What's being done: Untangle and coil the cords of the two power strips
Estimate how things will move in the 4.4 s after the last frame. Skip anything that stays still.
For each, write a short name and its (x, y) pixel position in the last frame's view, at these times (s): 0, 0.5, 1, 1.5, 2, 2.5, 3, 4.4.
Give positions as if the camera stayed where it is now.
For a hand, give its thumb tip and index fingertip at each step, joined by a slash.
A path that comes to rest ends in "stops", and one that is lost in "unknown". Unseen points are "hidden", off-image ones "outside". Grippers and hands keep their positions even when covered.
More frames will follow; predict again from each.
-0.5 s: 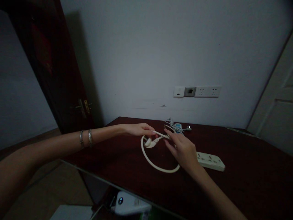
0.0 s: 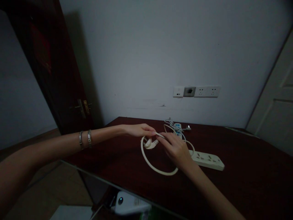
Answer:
large white power strip with cord: (205, 160) (204, 160) (204, 160) (200, 158) (196, 156) stops
left hand: (158, 136)/(155, 141) (156, 140)/(158, 143) (162, 121)/(166, 127) (177, 129)/(177, 125) (180, 125)/(178, 126) (178, 125)/(180, 129) (184, 130)/(188, 134) (200, 165)/(200, 170)
right hand: (163, 142)/(157, 137) (165, 145)/(159, 142) (169, 130)/(167, 129) (175, 117)/(174, 121) (178, 115)/(177, 118) (176, 117)/(176, 119) (191, 118)/(192, 116) (224, 120)/(224, 119)

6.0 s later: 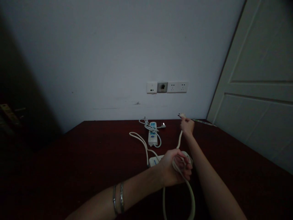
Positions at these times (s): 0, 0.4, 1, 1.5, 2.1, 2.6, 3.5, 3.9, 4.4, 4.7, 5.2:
large white power strip with cord: (158, 160) (166, 160) (171, 159) (171, 160) (170, 163) (170, 162) (170, 162) (168, 162) stops
left hand: (183, 157)/(185, 160) (187, 163)/(187, 166) (178, 170)/(176, 167) (180, 179)/(181, 172) (144, 210)/(164, 211) (149, 150)/(156, 149) (141, 120)/(139, 121) (135, 115)/(137, 110) (138, 117)/(140, 122) (143, 122)/(145, 120) (154, 130)/(155, 123)

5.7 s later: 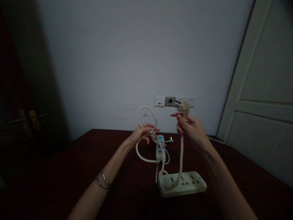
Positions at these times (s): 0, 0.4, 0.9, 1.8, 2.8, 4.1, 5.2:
left hand: (152, 131)/(155, 127) (146, 139)/(155, 134) (149, 142)/(158, 139) (165, 142)/(165, 157) (168, 172)/(176, 167) (157, 154)/(173, 149) (154, 133)/(156, 130)
right hand: (175, 116)/(170, 118) (170, 127)/(171, 119) (156, 133)/(157, 128) (172, 120)/(173, 126) unknown

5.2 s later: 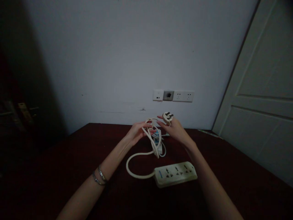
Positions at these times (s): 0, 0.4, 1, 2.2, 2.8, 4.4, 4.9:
large white power strip with cord: (176, 174) (176, 174) (176, 174) (176, 174) (186, 172) (175, 176) (174, 176)
left hand: (151, 127)/(153, 124) (153, 137)/(156, 133) (153, 136)/(158, 133) (174, 142)/(177, 154) (183, 164)/(182, 171) (169, 147)/(170, 150) (155, 134)/(159, 138)
right hand: (157, 122)/(157, 117) (153, 128)/(152, 127) (160, 123)/(160, 124) (186, 120)/(188, 120) (181, 126)/(184, 128) (187, 113)/(189, 115) (172, 120)/(172, 119)

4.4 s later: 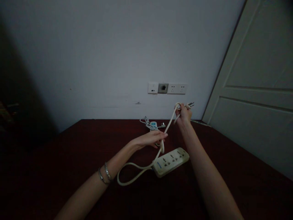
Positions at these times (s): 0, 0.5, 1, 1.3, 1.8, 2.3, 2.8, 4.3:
left hand: (166, 136)/(167, 139) (152, 126)/(156, 128) (151, 123)/(155, 126) (156, 126)/(160, 128) (159, 126)/(159, 134) (164, 132)/(163, 140) (152, 134)/(150, 137) (139, 121)/(140, 123)
right hand: (182, 104)/(183, 106) (168, 111)/(167, 110) (158, 120)/(157, 121) (159, 121)/(159, 122) (166, 116)/(165, 117) (162, 120)/(164, 122) (177, 111)/(178, 113) (194, 102)/(194, 97)

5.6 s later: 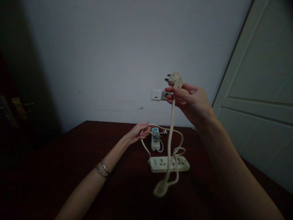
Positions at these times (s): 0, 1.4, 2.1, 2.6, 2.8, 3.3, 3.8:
large white power strip with cord: (169, 164) (170, 164) (170, 164) (170, 164) (170, 164) (170, 163) (176, 162)
left hand: (150, 125)/(155, 128) (152, 123)/(153, 128) (148, 123)/(148, 128) (142, 123)/(143, 127) (142, 123)/(142, 128) (166, 137)/(163, 140) (180, 171)/(176, 178)
right hand: (172, 87)/(170, 85) (169, 127)/(165, 132) (164, 137)/(161, 135) (161, 141)/(155, 129) (161, 132)/(158, 128) (189, 109)/(187, 115) (203, 115)/(201, 115)

